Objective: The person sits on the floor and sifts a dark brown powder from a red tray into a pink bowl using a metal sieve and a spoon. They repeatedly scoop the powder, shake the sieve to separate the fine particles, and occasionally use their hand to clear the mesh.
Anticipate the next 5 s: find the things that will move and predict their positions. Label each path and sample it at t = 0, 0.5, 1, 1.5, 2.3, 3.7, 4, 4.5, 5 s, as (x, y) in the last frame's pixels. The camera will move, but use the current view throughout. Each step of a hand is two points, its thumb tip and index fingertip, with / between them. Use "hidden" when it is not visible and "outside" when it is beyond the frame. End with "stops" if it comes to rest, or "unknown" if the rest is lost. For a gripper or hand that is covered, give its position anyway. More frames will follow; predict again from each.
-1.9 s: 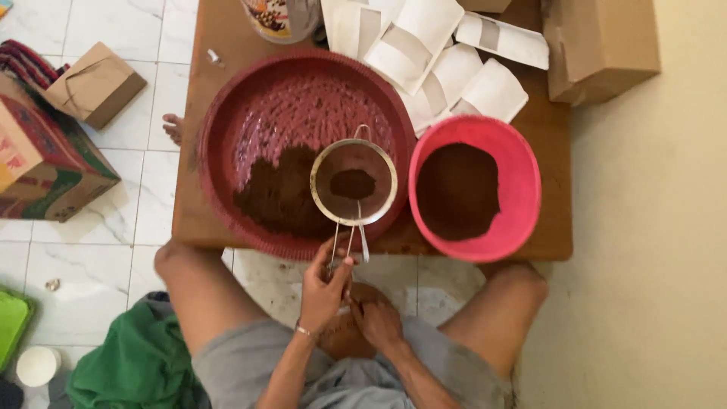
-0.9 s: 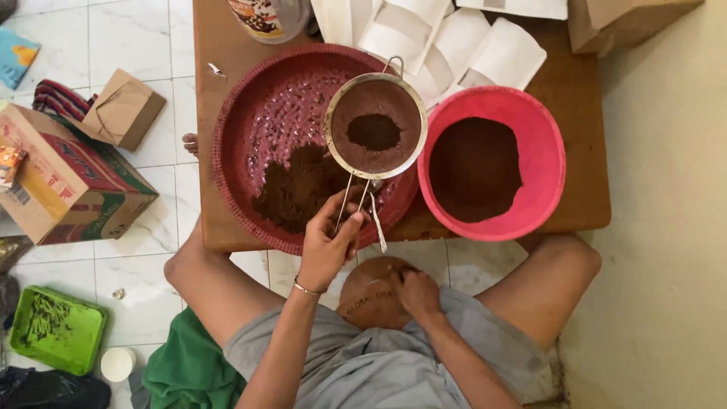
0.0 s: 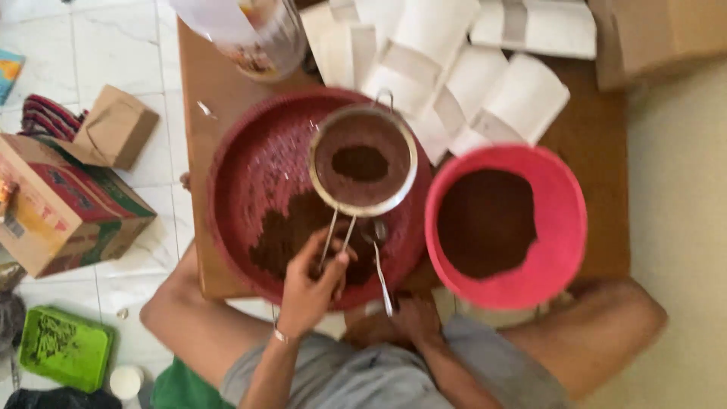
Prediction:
round metal sieve: (362, 161) (371, 183) (493, 189) (553, 216) (591, 211) (586, 207) (597, 218) (641, 214) (691, 219)
left hand: (343, 261)/(344, 225) (348, 276)/(343, 244) (398, 246)/(417, 229) (474, 287)/(462, 232) (498, 265)/(504, 222) (494, 259)/(501, 214) (501, 259)/(513, 212) (532, 253)/(549, 208) (570, 261)/(593, 215)
right hand: (390, 305)/(401, 310) (451, 359)/(437, 335) (612, 204)/(608, 165) (630, 182)/(601, 194) (685, 210)/(671, 158) (685, 219)/(667, 159) (706, 221)/(681, 159) outside/(711, 163) outside

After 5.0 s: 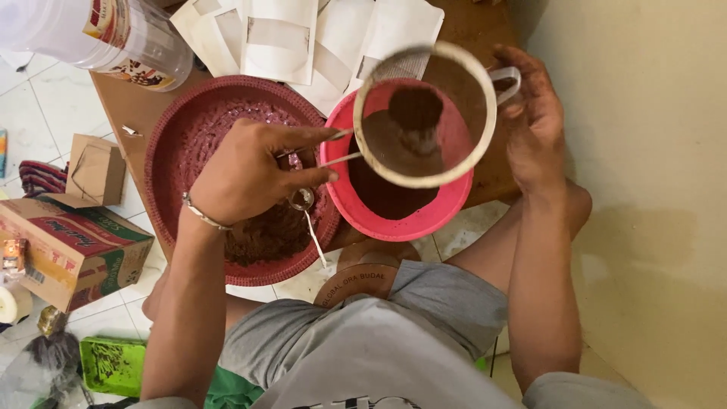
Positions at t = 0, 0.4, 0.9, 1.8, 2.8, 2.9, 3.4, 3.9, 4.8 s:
round metal sieve: (424, 116) (437, 111) (422, 121) (361, 102) (351, 125) (359, 148) (351, 133) (355, 158) (194, 182)
left hand: (326, 183)/(335, 138) (337, 181)/(347, 137) (324, 177)/(330, 134) (279, 177)/(287, 137) (279, 201)/(284, 158) (278, 204)/(283, 161) (277, 208)/(279, 166) (274, 209)/(276, 177) (202, 259)/(200, 238)
right hand: (507, 104)/(500, 51) (526, 107)/(513, 53) (503, 99)/(493, 48) (443, 100)/(441, 49) (424, 120)/(421, 61) (419, 119)/(419, 63) (414, 128)/(414, 67) (416, 135)/(416, 69) (361, 278)/(358, 266)

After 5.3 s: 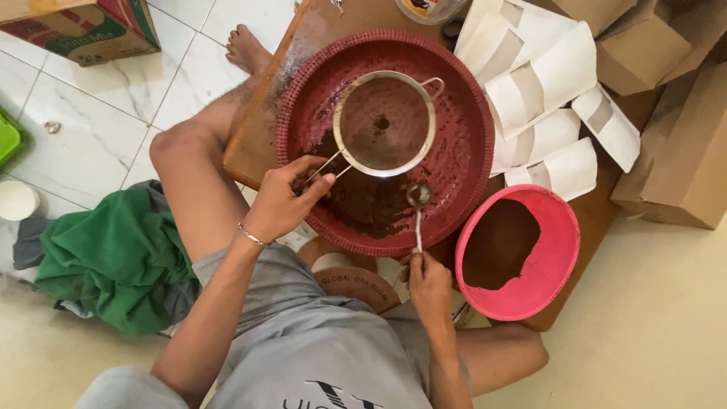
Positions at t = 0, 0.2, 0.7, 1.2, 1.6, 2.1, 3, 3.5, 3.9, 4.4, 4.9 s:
round metal sieve: (384, 124) (391, 122) (380, 126) (389, 134) (391, 137) (358, 105) (392, 137) (356, 95) (341, 97) (343, 105) (365, 125)
metal spoon: (419, 220) (425, 211) (403, 221) (442, 189) (449, 177) (407, 201) (427, 173) (456, 178) (406, 158) (434, 162) (418, 155)
left hand: (328, 180)/(330, 167) (333, 179)/(337, 163) (328, 181)/(331, 167) (339, 187)/(336, 169) (339, 191)/(341, 174) (308, 169)/(311, 152) (338, 191)/(339, 171) (311, 161)/(310, 145) (293, 164)/(296, 148) (300, 165)/(299, 151) (318, 178)/(317, 160)
right hand: (417, 253)/(404, 273) (425, 243)/(420, 262) (410, 249)/(402, 282) (433, 239)/(432, 218) (442, 225)/(439, 205) (416, 228)/(408, 232) (430, 219)/(433, 197) (452, 218)/(433, 224) (419, 185)/(417, 177) (446, 202)/(430, 231) (432, 203)/(408, 221)

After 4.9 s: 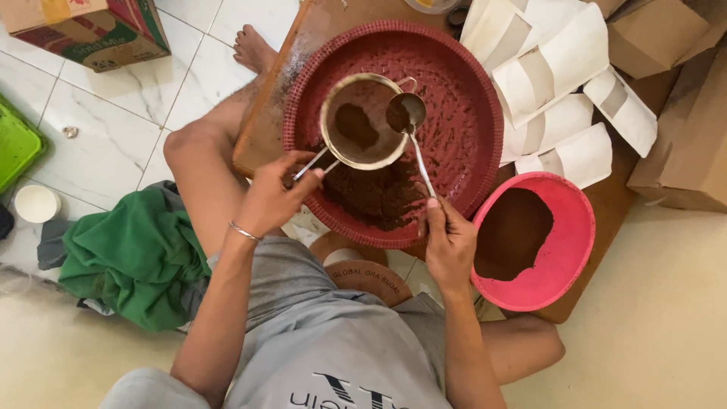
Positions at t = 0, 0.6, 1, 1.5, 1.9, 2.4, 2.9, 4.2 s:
round metal sieve: (365, 122) (325, 76) (321, 71) (326, 63) (345, 72) (362, 81) (381, 65) (447, 65)
metal spoon: (418, 151) (398, 164) (395, 114) (393, 120) (354, 167) (347, 148) (355, 131) hidden
left hand: (318, 175)/(317, 158) (282, 149)/(284, 132) (275, 146)/(278, 132) (275, 140)/(281, 126) (285, 145)/(292, 132) (290, 149)/(298, 135) (304, 123)/(310, 114) (355, 72)/(366, 71)
right hand: (433, 199)/(409, 218) (416, 204)/(413, 181) (403, 147)/(404, 132) (403, 151)/(402, 135) (382, 184)/(373, 173) (361, 162)/(351, 154) (366, 154)/(360, 141) (406, 143)/(403, 132)

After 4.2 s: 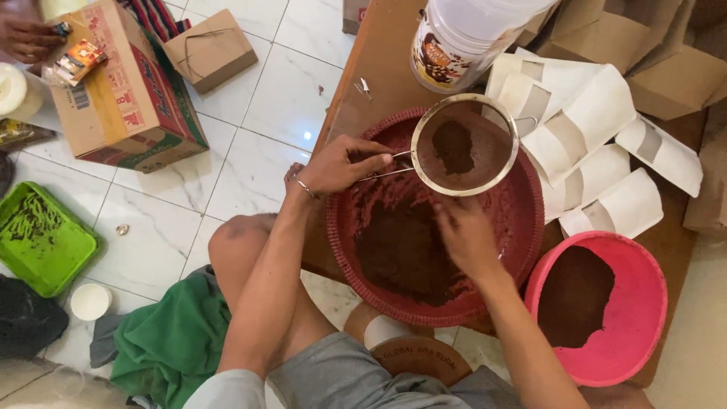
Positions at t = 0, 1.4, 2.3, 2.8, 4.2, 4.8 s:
round metal sieve: (465, 145) (444, 148) (454, 157) (462, 159) (466, 180) (405, 186)
metal spoon: hidden hidden hidden hidden (399, 239) (458, 293)
left hand: (383, 161)/(391, 158) (367, 154)/(377, 153) (371, 165)/(382, 162) (380, 166)/(388, 160) (382, 180)/(390, 173) (357, 247)/(358, 230)
right hand: (436, 214)/(431, 204) (489, 219)/(486, 211) (466, 231)/(457, 226) (472, 226)/(464, 221) (441, 248)/(424, 241) (460, 317)/(462, 295)

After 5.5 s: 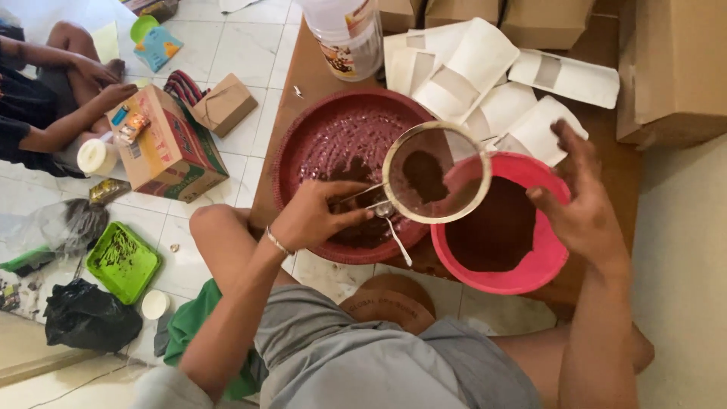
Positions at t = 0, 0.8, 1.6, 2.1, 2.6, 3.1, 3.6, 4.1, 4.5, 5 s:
round metal sieve: (436, 173) (533, 184) (561, 180) (568, 193) (556, 188) (554, 201) (550, 198) (549, 207) (542, 210) (539, 206)
left hand: (364, 216)/(366, 188) (436, 210)/(446, 182) (461, 205)/(471, 177) (471, 205)/(477, 181) (467, 206)/(476, 181) (459, 215)/(466, 189) (456, 218)/(460, 191) (450, 223)/(453, 198) (446, 220)/(452, 196) (442, 225)/(451, 198)
right hand: (526, 189)/(557, 124) (629, 175)/(637, 119) (635, 181)/(662, 124) (652, 206)/(675, 126) (647, 204)/(664, 130) (623, 195)/(637, 136) (617, 204)/(634, 141) (615, 209)/(624, 145) (627, 219)/(632, 149) (615, 211)/(633, 146)

